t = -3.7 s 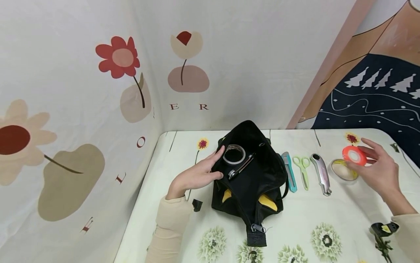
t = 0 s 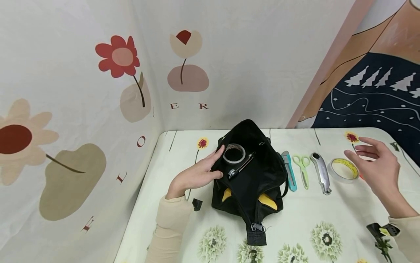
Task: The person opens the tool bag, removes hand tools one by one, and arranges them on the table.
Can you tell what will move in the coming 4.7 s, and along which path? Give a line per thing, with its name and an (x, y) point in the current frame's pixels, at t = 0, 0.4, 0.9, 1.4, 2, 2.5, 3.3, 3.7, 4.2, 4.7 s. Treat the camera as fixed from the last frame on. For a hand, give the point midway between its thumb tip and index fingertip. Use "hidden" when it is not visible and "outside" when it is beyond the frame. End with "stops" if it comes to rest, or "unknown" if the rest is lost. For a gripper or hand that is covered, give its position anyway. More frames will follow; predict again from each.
right hand: (351, 144) (333, 137) (298, 134) (274, 136) (250, 146) (238, 152) (233, 163) (231, 167) stops

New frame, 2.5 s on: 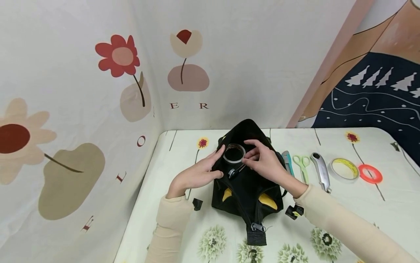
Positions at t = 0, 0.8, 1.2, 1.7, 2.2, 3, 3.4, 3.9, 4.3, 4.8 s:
black and silver utility knife: (239, 168) (239, 168) (237, 169) (237, 170) (238, 172) (239, 167) (243, 162) (252, 157) (259, 156) (265, 157)
right hand: (238, 151) (233, 163) (231, 167) (230, 170) (232, 169) (232, 160) (233, 151) (245, 141) (251, 137) (253, 138)

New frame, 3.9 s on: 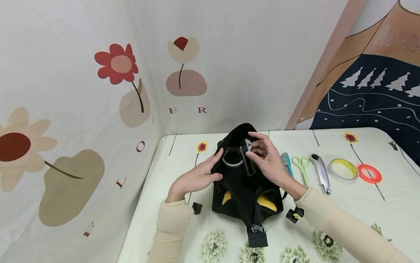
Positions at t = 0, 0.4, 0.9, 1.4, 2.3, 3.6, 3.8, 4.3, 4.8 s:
black and silver utility knife: (248, 158) (255, 157) (260, 157) (271, 155) (305, 150) (343, 154) (349, 156) (366, 160) (382, 165)
right hand: (243, 143) (249, 139) (251, 141) (261, 138) (297, 133) (337, 136) (341, 138) (360, 141) (378, 146)

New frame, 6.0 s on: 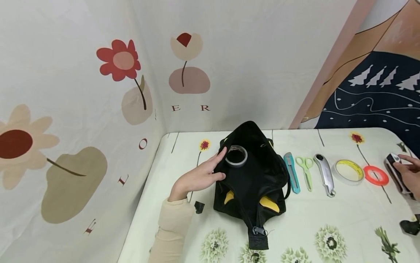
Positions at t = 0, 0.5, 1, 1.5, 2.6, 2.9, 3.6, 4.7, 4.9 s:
right hand: (399, 158) (397, 161) (398, 165) (400, 162) (324, 136) (302, 138) (257, 138) (231, 156) (231, 158)

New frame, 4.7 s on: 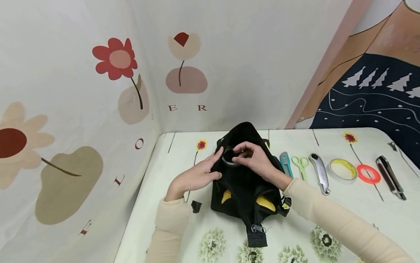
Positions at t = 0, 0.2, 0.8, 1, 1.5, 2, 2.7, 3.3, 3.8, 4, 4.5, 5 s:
white tape roll: (232, 156) (232, 156) (232, 156) (232, 156) (233, 163) (235, 162) (234, 163) (235, 163) (238, 161) (240, 161) (244, 158) (257, 152)
right hand: (228, 155) (228, 158) (228, 162) (229, 163) (231, 166) (229, 164) (227, 163) (227, 163) (232, 159) (234, 158) (241, 156) (256, 150)

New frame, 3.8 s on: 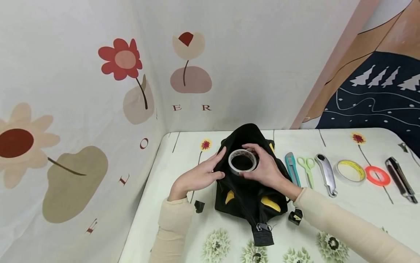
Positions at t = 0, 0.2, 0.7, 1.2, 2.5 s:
white tape roll: (242, 161) (244, 161) (249, 159) (262, 153) (333, 140)
right hand: (236, 160) (238, 159) (245, 156) (261, 150) (334, 138)

